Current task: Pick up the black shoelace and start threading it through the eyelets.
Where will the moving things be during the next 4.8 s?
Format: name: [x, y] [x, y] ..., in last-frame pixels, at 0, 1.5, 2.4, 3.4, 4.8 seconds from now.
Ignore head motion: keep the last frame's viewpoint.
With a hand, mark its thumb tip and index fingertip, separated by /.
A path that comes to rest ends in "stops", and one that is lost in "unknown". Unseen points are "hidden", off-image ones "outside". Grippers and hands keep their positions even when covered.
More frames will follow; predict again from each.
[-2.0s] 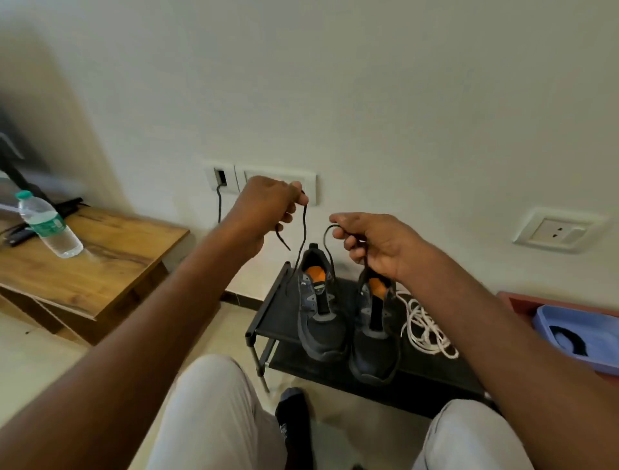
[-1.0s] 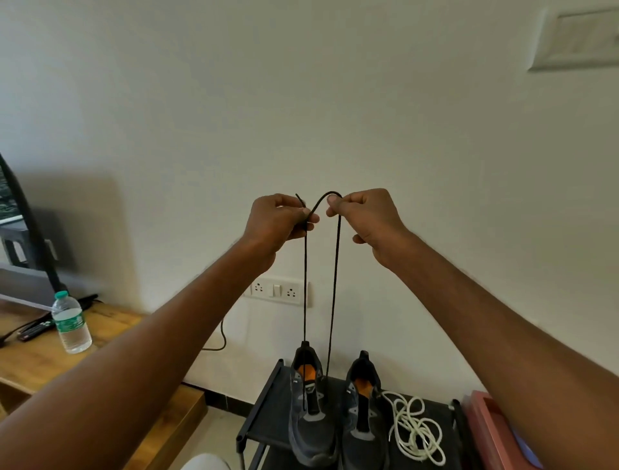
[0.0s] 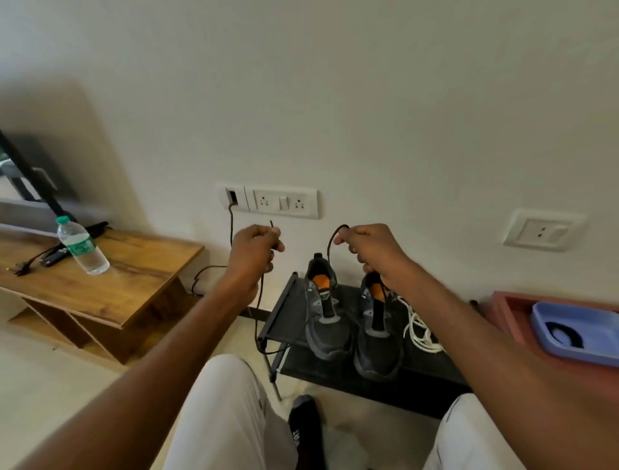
black shoelace: [259, 302] [280, 328] [319, 157] [325, 137] [291, 219]
left hand: [273, 232]/[278, 237] [292, 265]/[298, 277] [305, 16]/[307, 35] outside [274, 68]/[283, 74]
right hand: [343, 231]/[337, 245] [339, 290]/[332, 292] [348, 61]/[332, 58] [348, 11]/[348, 14] [353, 99]/[355, 101]

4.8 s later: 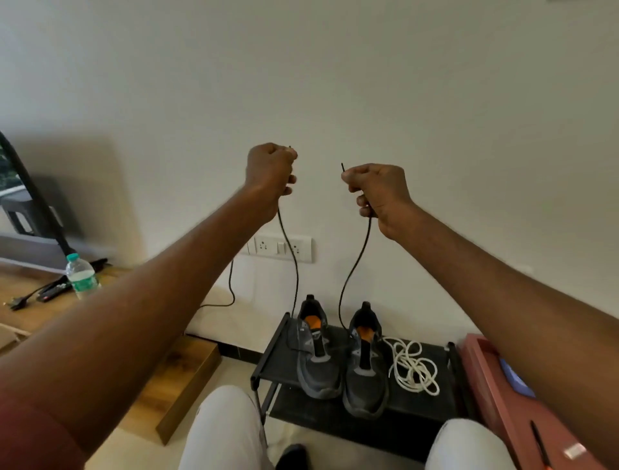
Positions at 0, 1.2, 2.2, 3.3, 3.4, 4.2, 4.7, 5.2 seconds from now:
black shoelace: [295, 266] [312, 349] [310, 353] [309, 348] [309, 326] [304, 328] [297, 328] [287, 351]
left hand: [288, 156]/[294, 159] [300, 345]/[316, 331] [304, 350]/[302, 350] [307, 339]/[303, 340] [304, 303]/[304, 307] [303, 309]/[301, 318] [289, 300]/[287, 305] [288, 334]/[281, 335]
right hand: [345, 180]/[347, 181] [319, 341]/[316, 342] [315, 345]/[312, 340] [313, 362]/[314, 335] [313, 361]/[314, 334] [313, 363]/[314, 335] [313, 365]/[313, 333] [299, 360]/[302, 358]

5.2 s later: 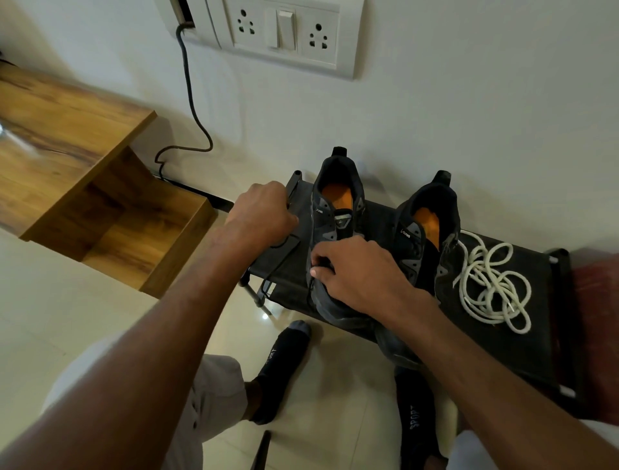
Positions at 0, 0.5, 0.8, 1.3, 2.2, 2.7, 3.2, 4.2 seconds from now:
black shoelace: [290, 247] [329, 243] [379, 198] [336, 231] [333, 244] [336, 235] [348, 237] [355, 242]
left hand: [295, 217]/[282, 217] [346, 174]/[354, 190] [357, 220]/[349, 233] [356, 209]/[356, 205] [356, 221]/[350, 218] [340, 227]/[342, 228] [346, 238]/[346, 234] [343, 239]/[347, 234]
right hand: [310, 268]/[316, 262] [345, 211]/[352, 212] [452, 151]/[452, 144] [383, 185]/[370, 185] [365, 205]/[362, 204] [379, 240]/[341, 214] [376, 247]/[346, 224] [368, 241]/[346, 220]

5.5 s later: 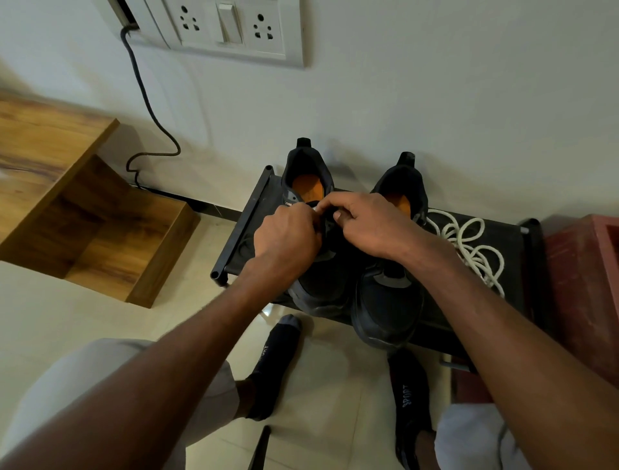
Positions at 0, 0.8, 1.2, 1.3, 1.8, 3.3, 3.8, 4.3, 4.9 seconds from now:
black shoelace: [323, 229] [324, 230] [321, 237] [320, 234] [319, 241] [320, 239] [314, 226] [317, 227] [320, 203]
left hand: [314, 227]/[317, 223] [317, 230]/[317, 236] [306, 212]/[312, 213] [300, 214]/[309, 206] [306, 211]/[314, 207] [306, 212]/[313, 206] [306, 216]/[291, 188] [299, 235]/[292, 232] [290, 138]/[298, 167]
right hand: [336, 212]/[315, 211] [338, 224]/[322, 197] [331, 234]/[334, 233] [330, 224]/[332, 224] [334, 243]/[340, 233] [327, 247]/[338, 238] [328, 191]/[334, 212] [330, 214]/[341, 227] [333, 172]/[318, 169]

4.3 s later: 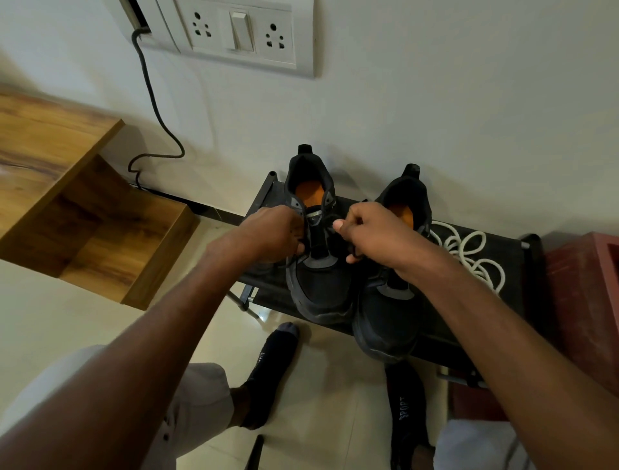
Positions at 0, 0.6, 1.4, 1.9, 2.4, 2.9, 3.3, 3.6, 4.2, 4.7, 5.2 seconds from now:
black shoelace: [321, 235] [326, 212] [301, 209] [301, 211] [309, 223] [312, 225] [311, 236] stops
left hand: [303, 243]/[296, 239] [298, 146]/[305, 175] [295, 145]/[296, 152] [335, 166]/[327, 175] [328, 186]/[324, 194] [319, 203]/[316, 205] [298, 226]/[320, 212] [290, 230]/[312, 217] [297, 230]/[313, 215] [288, 227]/[312, 217] [288, 232]/[311, 219]
right hand: [336, 222]/[346, 236] [341, 182]/[326, 178] [339, 186]/[345, 163] [328, 196]/[328, 190] [335, 211]/[336, 175] [321, 213]/[321, 201] [325, 227]/[322, 228] [317, 227]/[312, 225] [316, 230]/[312, 228] [318, 229]/[309, 224] [315, 230]/[307, 225]

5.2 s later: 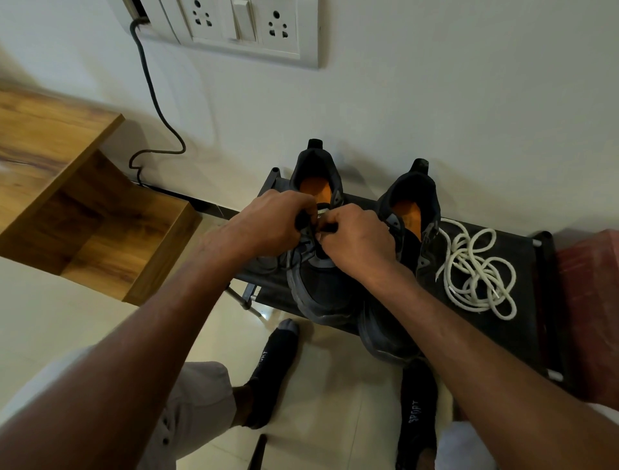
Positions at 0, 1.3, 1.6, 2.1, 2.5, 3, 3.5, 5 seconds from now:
black shoelace: [313, 235] [297, 232] [284, 234] [298, 197] [297, 243] [298, 217] [284, 221] [338, 185]
left hand: [291, 229]/[315, 216] [288, 157]/[288, 167] [302, 177]/[288, 179] [260, 109]/[265, 122] [306, 227]/[295, 227] [290, 172]/[282, 200] [280, 174]/[282, 196] [311, 203]/[309, 218]
right hand: [319, 227]/[310, 222] [315, 254]/[324, 184] [315, 263]/[329, 181] [317, 259]/[329, 182] [317, 259]/[327, 182] [316, 259]/[330, 182] [291, 250]/[304, 254] [404, 130]/[404, 127]

